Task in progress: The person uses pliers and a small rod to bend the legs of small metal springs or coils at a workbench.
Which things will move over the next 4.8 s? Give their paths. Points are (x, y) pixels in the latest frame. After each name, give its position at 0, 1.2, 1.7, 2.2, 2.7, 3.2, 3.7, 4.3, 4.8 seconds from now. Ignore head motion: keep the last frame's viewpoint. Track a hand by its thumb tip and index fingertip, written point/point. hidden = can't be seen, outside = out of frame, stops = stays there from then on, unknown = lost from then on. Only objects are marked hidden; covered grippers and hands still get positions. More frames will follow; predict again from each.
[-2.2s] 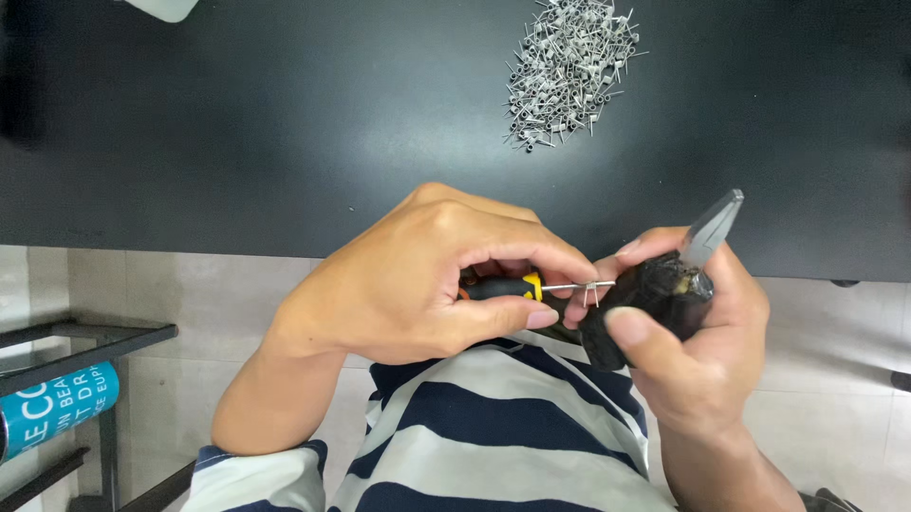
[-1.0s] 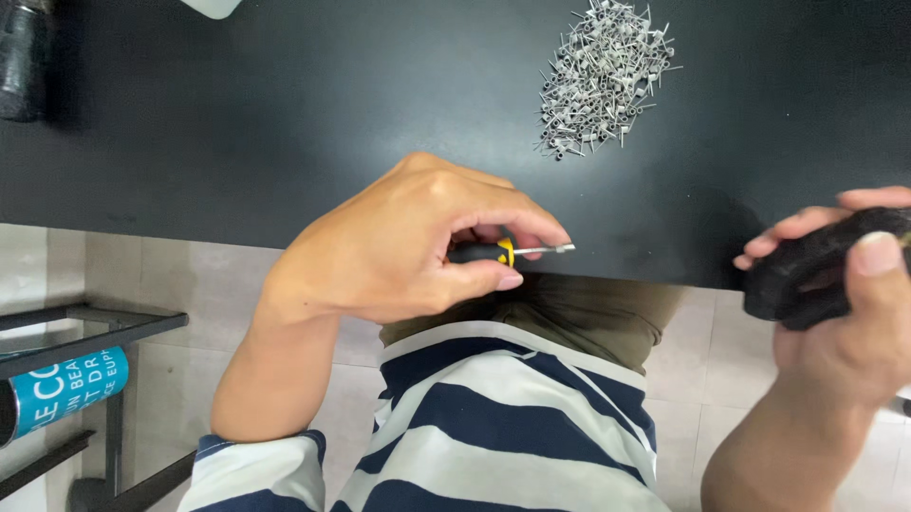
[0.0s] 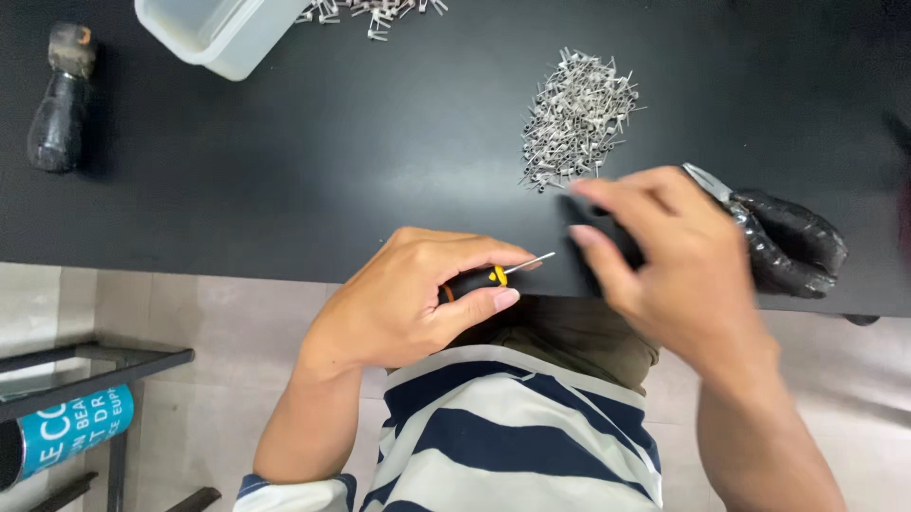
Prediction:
small black and yellow screwdriver: (498, 276) (490, 269) (510, 278) (551, 303) (556, 317) (551, 253) (557, 236) (549, 241) (545, 246)
pliers with black taped handles: (762, 228) (762, 228) (762, 228) (762, 228) (762, 228) (773, 250) (671, 267) (658, 272) (683, 298)
small metal torsion spring: hidden (574, 220) (604, 223) (602, 289) (602, 314) (595, 228) (600, 193) (592, 200) (586, 211)
left hand: (514, 293)/(534, 270) (508, 290)/(525, 262) (524, 291)/(544, 268) (569, 323)/(588, 300) (566, 335)/(603, 308) (570, 266)/(609, 224) (573, 257)/(605, 182) (563, 260)/(593, 189) (562, 267)/(586, 204)
right hand: (588, 223)/(587, 178) (579, 222)/(582, 216) (610, 225)/(614, 233) (611, 294)/(612, 285) (631, 307)/(640, 282) (757, 261)/(775, 189) (663, 246)/(673, 198) (652, 248)/(660, 205) (685, 273)/(679, 240)

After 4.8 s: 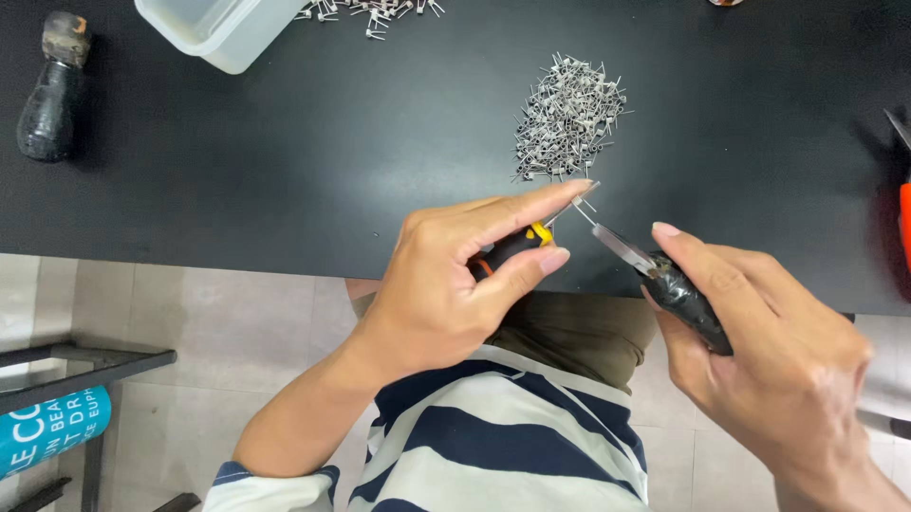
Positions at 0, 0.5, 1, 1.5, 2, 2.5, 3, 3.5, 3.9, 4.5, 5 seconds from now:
small black and yellow screwdriver: (539, 233) (544, 264) (548, 271) (546, 251) (537, 265) (552, 256) (553, 263) (532, 274) (510, 280) hidden hidden
pliers with black taped handles: (669, 286) (673, 288) (673, 293) (662, 295) (670, 299) (666, 301) (665, 313) (658, 333) (669, 339) (678, 386) (668, 384)
small metal torsion spring: (578, 202) (590, 244) (595, 250) (577, 225) (574, 242) (561, 258) (556, 267) (554, 268) (536, 278) (533, 400) (537, 403)
left hand: (555, 253)/(579, 193) (555, 276)/(585, 236) (561, 278)/(586, 237) (545, 250)/(571, 212) (561, 285)/(576, 197) (549, 287)/(557, 269) (540, 271)/(547, 275) (534, 266)/(550, 266) (521, 269)/(529, 261) (539, 386)/(535, 367) (543, 376)/(538, 374)
right hand: (671, 263)/(666, 232) (672, 254)/(654, 238) (665, 267)/(654, 237) (658, 289)/(646, 251) (688, 284)/(653, 251) (676, 278)/(646, 252) (664, 297)/(644, 261) (663, 330)/(638, 276) (661, 359)/(638, 281) (623, 377)/(617, 345) (647, 364)/(597, 340)

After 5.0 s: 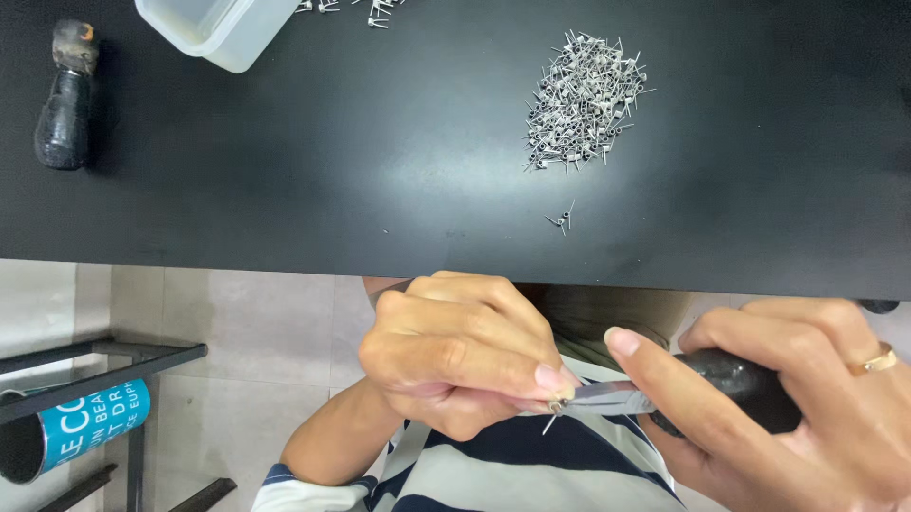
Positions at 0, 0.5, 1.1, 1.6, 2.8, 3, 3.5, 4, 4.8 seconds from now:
pliers with black taped handles: (697, 387) (694, 383) (732, 361) (711, 393) (686, 391) (690, 393) (699, 386) (690, 383) (695, 378)
small metal torsion spring: (555, 407) (558, 395) (541, 392) (553, 409) (556, 413) (555, 409) (561, 404) stops
left hand: (560, 381)/(554, 379) (544, 353)/(554, 373) (544, 371)/(536, 367) (548, 386)/(545, 386) (556, 413)/(543, 391) (565, 401)/(550, 384) (564, 384)/(555, 376) (562, 373)/(554, 375) (568, 388)/(554, 377)
right hand: (674, 363)/(619, 339) (669, 362)/(615, 328) (672, 338)/(650, 320) (671, 369)/(638, 345) (644, 374)/(601, 356) (660, 356)/(615, 349) (670, 354)/(620, 343) (665, 371)/(613, 332) (679, 358)/(621, 341)

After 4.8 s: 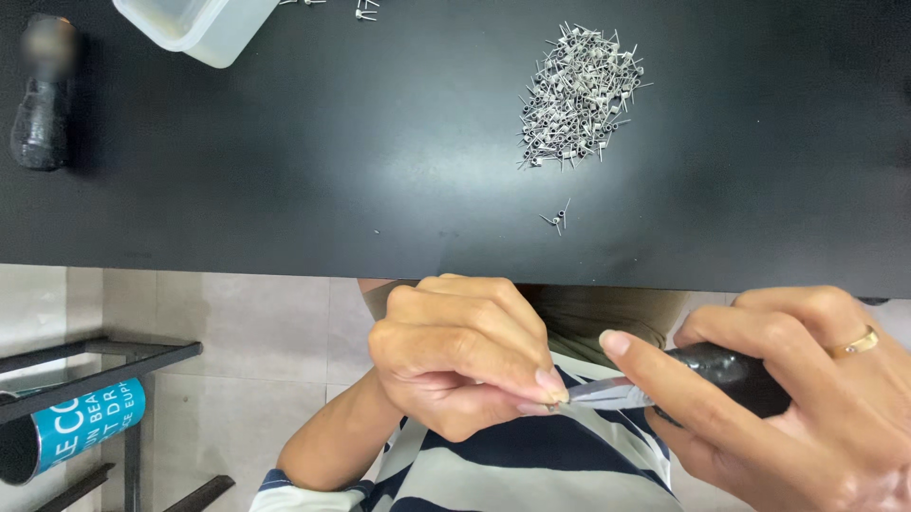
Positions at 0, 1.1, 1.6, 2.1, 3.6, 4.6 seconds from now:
small black and yellow screwdriver: hidden (555, 312) (517, 274) (524, 269) (517, 280) (524, 290)
pliers with black taped handles: (690, 381) (701, 286) (608, 347) (568, 346) (593, 367) (637, 331)
small metal torsion spring: (554, 405) (616, 303) (569, 272) (573, 263) (563, 276) (573, 286)
left hand: (561, 394)/(547, 383) (560, 327)/(624, 302) (543, 302)/(570, 272) (540, 287)/(569, 262) (541, 299)/(565, 281) (546, 309)/(569, 282)
right hand: (675, 361)/(616, 344) (611, 314)/(644, 277) (596, 358)/(569, 312) (566, 356)/(521, 327) (588, 382)/(551, 347) (618, 352)/(590, 322)

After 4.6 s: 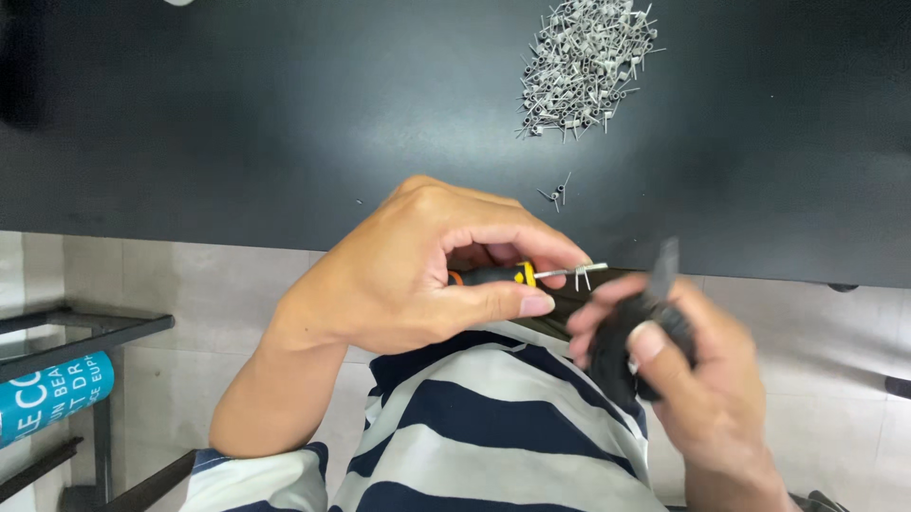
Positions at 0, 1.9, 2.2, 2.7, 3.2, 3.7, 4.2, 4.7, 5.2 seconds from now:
small black and yellow screwdriver: (527, 274) (544, 216) (581, 242) (571, 239) (569, 240) (565, 240) (567, 257) (549, 284) (551, 300)
pliers with black taped handles: (648, 321) (878, 196) stops
orange-handled snips: hidden outside (695, 300) (638, 303) (626, 298) (615, 293) (648, 274) (767, 275) (749, 286)
small metal torsion spring: (581, 272) (582, 177) (605, 201) (589, 199) (586, 203) (582, 202) (586, 221) (606, 280) (604, 299)
left hand: (550, 295)/(576, 267) (575, 246)/(582, 189) (602, 264)/(592, 201) (589, 256)/(568, 202) (589, 256)/(566, 207) (585, 258)/(562, 206) (585, 276)/(561, 223) (566, 304)/(599, 262) (562, 326)/(613, 293)
right hand: (619, 340)/(587, 308) (892, 287)/(828, 263) (630, 338)/(593, 258) (600, 320)/(577, 239) (599, 322)/(576, 257) (597, 319)/(578, 252) (618, 301)/(596, 259) (703, 306)/(671, 245) (623, 315)/(650, 262)

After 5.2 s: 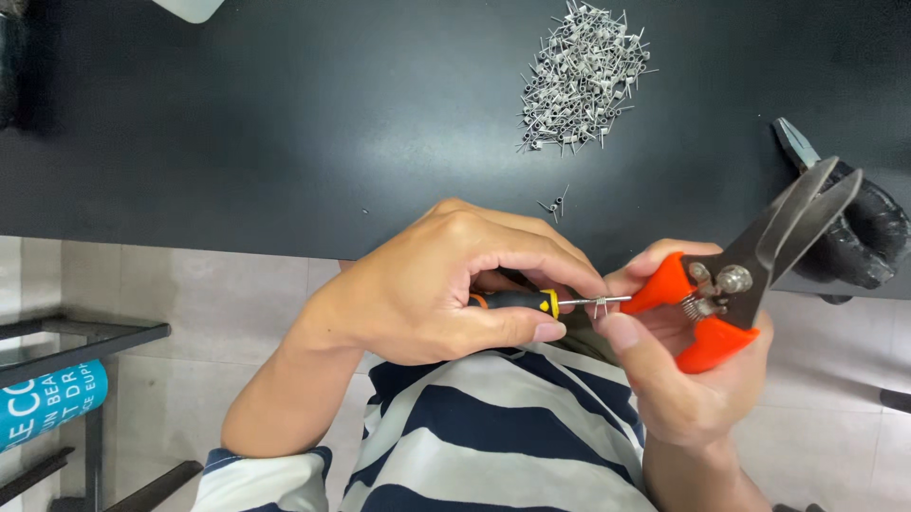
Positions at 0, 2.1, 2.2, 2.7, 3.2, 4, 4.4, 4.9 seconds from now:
small black and yellow screwdriver: (549, 303) (389, 156) (433, 182) (475, 218) (512, 255) (555, 304) (562, 316) (559, 264)
pliers with black taped handles: (848, 220) (848, 220) (848, 220) (848, 220) (848, 220) (848, 220) (848, 220) (819, 221)
orange-handled snips: (729, 284) hidden hidden outside stops
small metal torsion spring: (558, 203) (558, 203) (558, 203) (552, 210) (626, 215) (622, 300) (630, 321) (623, 247)
left hand: (560, 328)/(608, 296) (419, 176)/(413, 117) (447, 195)/(464, 155) (489, 235)/(511, 190) (525, 271)/(547, 234) (569, 326)/(585, 304) (573, 339)/(610, 306) (575, 280)/(614, 234)
right hand: (618, 319)/(643, 269) (812, 207)/(807, 197) (706, 215)/(700, 206) (563, 216)/(561, 206) (616, 223)/(619, 230) (623, 295)/(617, 290) (635, 310)/(665, 281) (781, 245)/(819, 169)

